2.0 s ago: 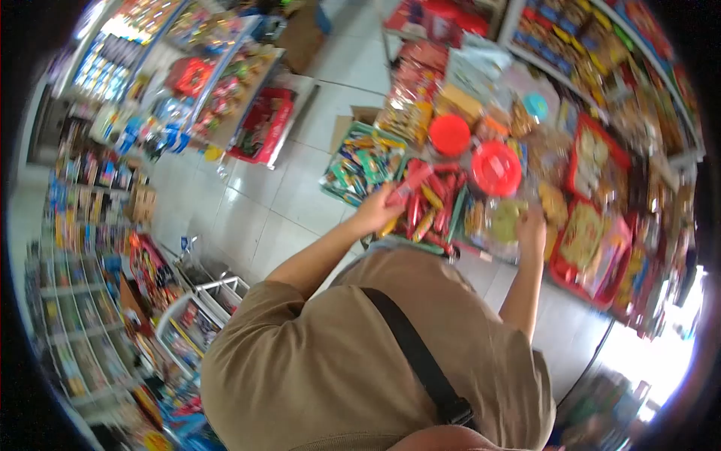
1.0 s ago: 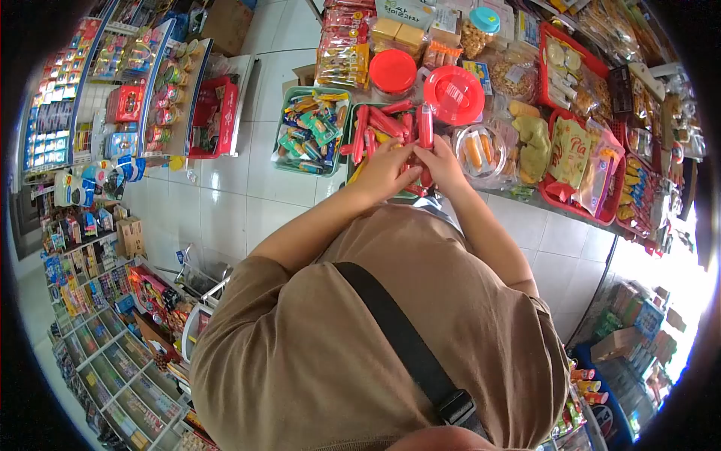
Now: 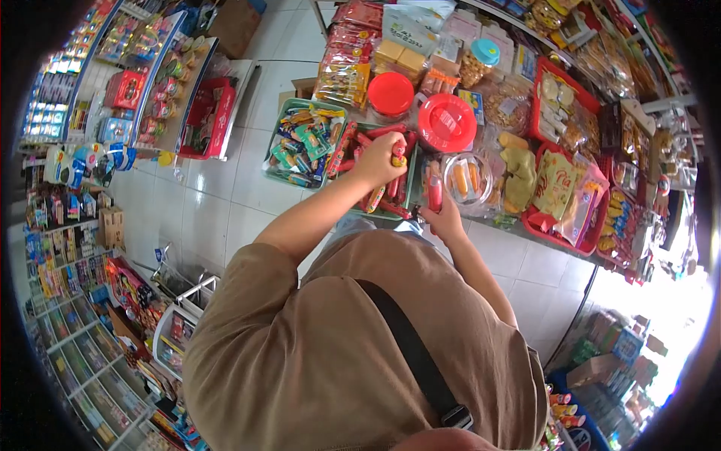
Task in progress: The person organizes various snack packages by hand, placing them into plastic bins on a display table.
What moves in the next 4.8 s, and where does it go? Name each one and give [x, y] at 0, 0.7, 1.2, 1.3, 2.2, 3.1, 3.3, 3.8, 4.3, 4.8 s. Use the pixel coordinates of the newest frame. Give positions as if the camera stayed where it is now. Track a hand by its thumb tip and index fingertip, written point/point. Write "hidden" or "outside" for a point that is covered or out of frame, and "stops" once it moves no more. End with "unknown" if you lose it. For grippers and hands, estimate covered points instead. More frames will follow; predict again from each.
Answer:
red sausage stick: [435, 187] [388, 166] [317, 140] stops
pair of red and yellow sausage sticks: [399, 153] [295, 143] [292, 154] [292, 153] [292, 153] hidden hidden hidden hidden hidden
bunch of red sausage sticks: hidden hidden hidden hidden [378, 156] [300, 145] [295, 142] [301, 147] stops
red sausage stick: hidden hidden hidden hidden [338, 162] [283, 156] stops
left hand: [403, 163]/[401, 143] [308, 142]/[282, 125] [301, 182]/[296, 162] [300, 192]/[295, 170] [317, 194]/[320, 178] [290, 174]/[283, 164] [286, 182]/[276, 166] [291, 180]/[290, 169] [347, 208]/[345, 190] [339, 194]/[336, 186]
right hand: [423, 207]/[427, 196] [376, 187]/[381, 177] [319, 157]/[316, 149] [326, 156]/[326, 145] [360, 144]/[367, 141] [302, 157]/[313, 132] [300, 165]/[304, 141] [361, 162]/[365, 149] [367, 176]/[378, 158] [379, 175]/[381, 165]

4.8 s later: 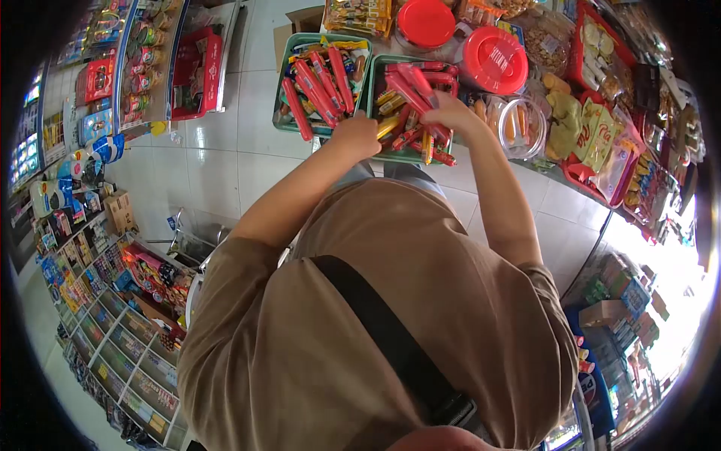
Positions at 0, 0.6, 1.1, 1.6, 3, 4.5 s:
bunch of red sausage sticks: [413, 90] [467, 144] [451, 149] [421, 142] [333, 71] [330, 73]
bunch of yellow sausage sticks: hidden [411, 82] [400, 102] [294, 96] stops
left hand: [375, 143]/[369, 132] [397, 93]/[395, 86] [404, 129]/[383, 103] [311, 113]/[282, 98] [292, 122]/[276, 105] [296, 135]/[285, 124]
right hand: [422, 120]/[421, 106] [461, 171]/[459, 153] [445, 170]/[443, 154] [422, 159]/[422, 148] [352, 73]/[365, 51] [436, 91]/[434, 75]

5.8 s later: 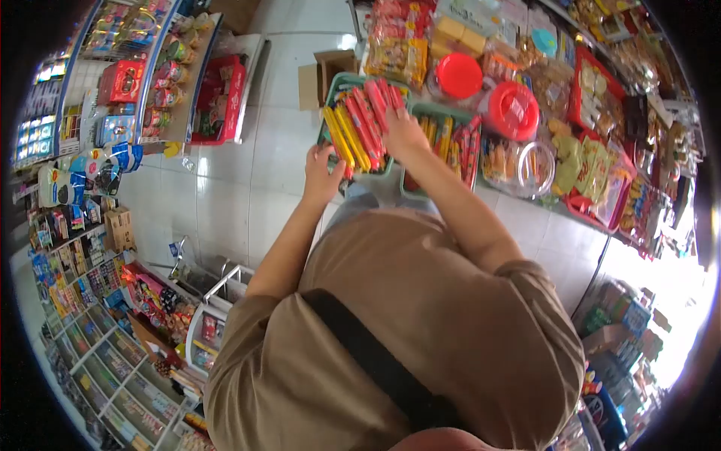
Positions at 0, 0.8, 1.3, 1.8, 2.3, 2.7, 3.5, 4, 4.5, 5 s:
bunch of yellow and red patterned snack sticks: hidden [459, 150] [454, 145] [452, 154] [578, 156] [547, 97] [531, 85] stops
thin dark red sausage stick: hidden hidden hidden hidden [460, 171] [455, 173] [452, 172] [423, 182] hidden hidden
left hand: [345, 162]/[332, 145] [370, 160]/[358, 134] [400, 173]/[397, 148] [403, 180]/[400, 162] [449, 178]/[445, 169] [436, 189]/[430, 179] [436, 186]/[429, 177] [411, 191]/[403, 181] [350, 199]/[345, 186] [383, 213]/[378, 203]
right hand: [387, 135]/[391, 110] [447, 166]/[467, 144] [443, 154]/[463, 126] [444, 151]/[471, 124] [572, 149]/[592, 133] [540, 90]/[560, 82] [538, 128]/[536, 119] [443, 178]/[435, 152] [452, 168]/[431, 144] [459, 181]/[436, 158]

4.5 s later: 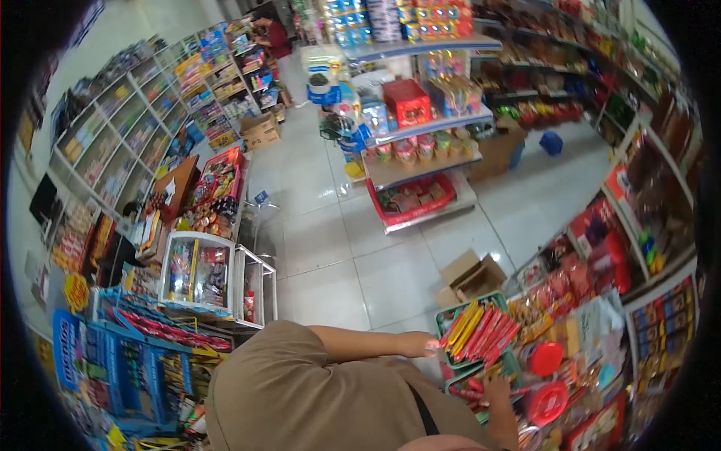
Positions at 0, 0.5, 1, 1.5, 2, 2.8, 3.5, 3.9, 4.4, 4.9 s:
bunch of red labelled sausage sticks: hidden hidden [482, 394] [481, 394] [489, 393] [510, 358] [508, 373] [542, 411] [578, 434] [571, 402]
left hand: [434, 356]/[438, 347] [437, 382]/[438, 374] [434, 400]/[435, 389] [439, 401]/[439, 390] [444, 404]/[444, 394] [503, 348]/[512, 348] [521, 377]/[527, 358] [528, 427]/[546, 399] [516, 416]/[522, 401] [468, 415]/[479, 396]
right hand: [481, 402]/[487, 379] [479, 411]/[483, 388] [481, 410]/[485, 383] [470, 407]/[482, 382] [482, 409]/[495, 393] [488, 368]/[504, 361] [494, 375]/[516, 361] [543, 421]/[542, 395] [581, 436]/[577, 429] [569, 402]/[578, 408]

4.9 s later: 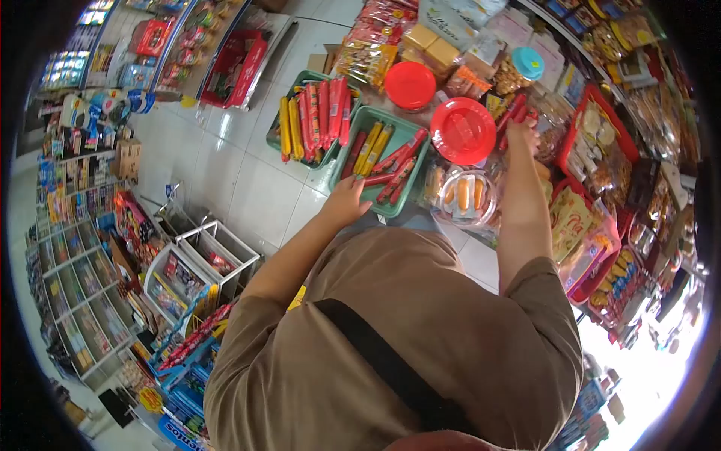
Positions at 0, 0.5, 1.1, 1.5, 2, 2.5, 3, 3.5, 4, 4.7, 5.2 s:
bunch of red printed sausage sticks: [397, 158] [397, 158] [397, 158] [397, 158] [394, 146] [380, 143] [284, 140] [225, 138] [229, 139] [228, 145] [231, 146]
yellow sausage sticks: [373, 149] [373, 149] [379, 136] [383, 141] [386, 144] [358, 183] [294, 167] [240, 159] [244, 160] [247, 165] [249, 168]
thin red sausage sticks: hidden hidden hidden hidden [412, 146] [412, 146] [415, 146] [410, 149] [393, 133] stops
thin dark red sausage stick: [355, 153] [355, 153] [355, 153] [355, 153] [355, 153] [355, 153] [355, 153] [355, 153] [355, 153] [353, 166] [382, 144]
left hand: [371, 205]/[364, 178] [370, 175]/[374, 160] [382, 174]/[376, 151] [378, 162]/[378, 152] [380, 167]/[375, 152] [370, 166]/[364, 148] [304, 171]/[293, 147] [255, 164]/[246, 145] [262, 170]/[252, 149] stops
right hand: [512, 119]/[536, 123] [516, 166]/[531, 151] [513, 196]/[523, 180] [501, 218]/[510, 202] [506, 228]/[514, 213] [490, 221]/[497, 202] [394, 174]/[396, 154] [397, 144]/[401, 138] [369, 144]/[373, 137] [352, 161]/[359, 165] [371, 154]/[374, 148]

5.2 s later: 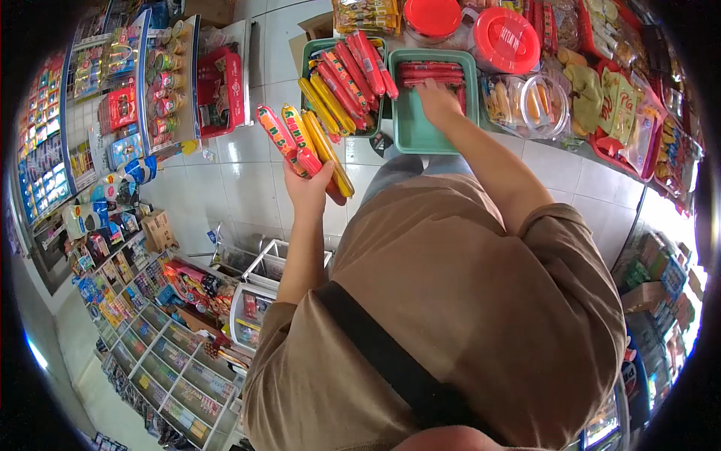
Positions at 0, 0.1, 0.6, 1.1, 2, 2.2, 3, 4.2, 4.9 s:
bunch of red printed sausage sticks: [290, 140] [290, 142] [291, 139] [291, 136] [335, 114] [336, 103] [369, 102] [444, 102] [444, 99]
yellow sausage sticks: [328, 154] [328, 156] [332, 153] [331, 151] [371, 139] [390, 116] [438, 103] [505, 105] [474, 126]
red sausage stick: [335, 192] [335, 194] [339, 191] [339, 190] [370, 178] [372, 170] [429, 120] [486, 108] [467, 132]
thin dark red sausage stick: [461, 101] [461, 101] [448, 124] [435, 113] [433, 94] stops
left hand: [329, 161]/[305, 145] [329, 163]/[305, 146] [332, 158]/[307, 142] [332, 155]/[308, 139] [369, 145]/[351, 122] [369, 136]/[352, 114] [369, 118]/[380, 118] [445, 118]/[450, 101] [391, 71]/[362, 36]
right hand: [424, 96]/[422, 90] [435, 114]/[434, 106] [451, 106]/[452, 94] [437, 105]/[449, 96] [372, 133]/[370, 126] [381, 127]/[377, 113] [433, 128]/[434, 109] [485, 102]/[488, 95] [479, 144]/[479, 129]

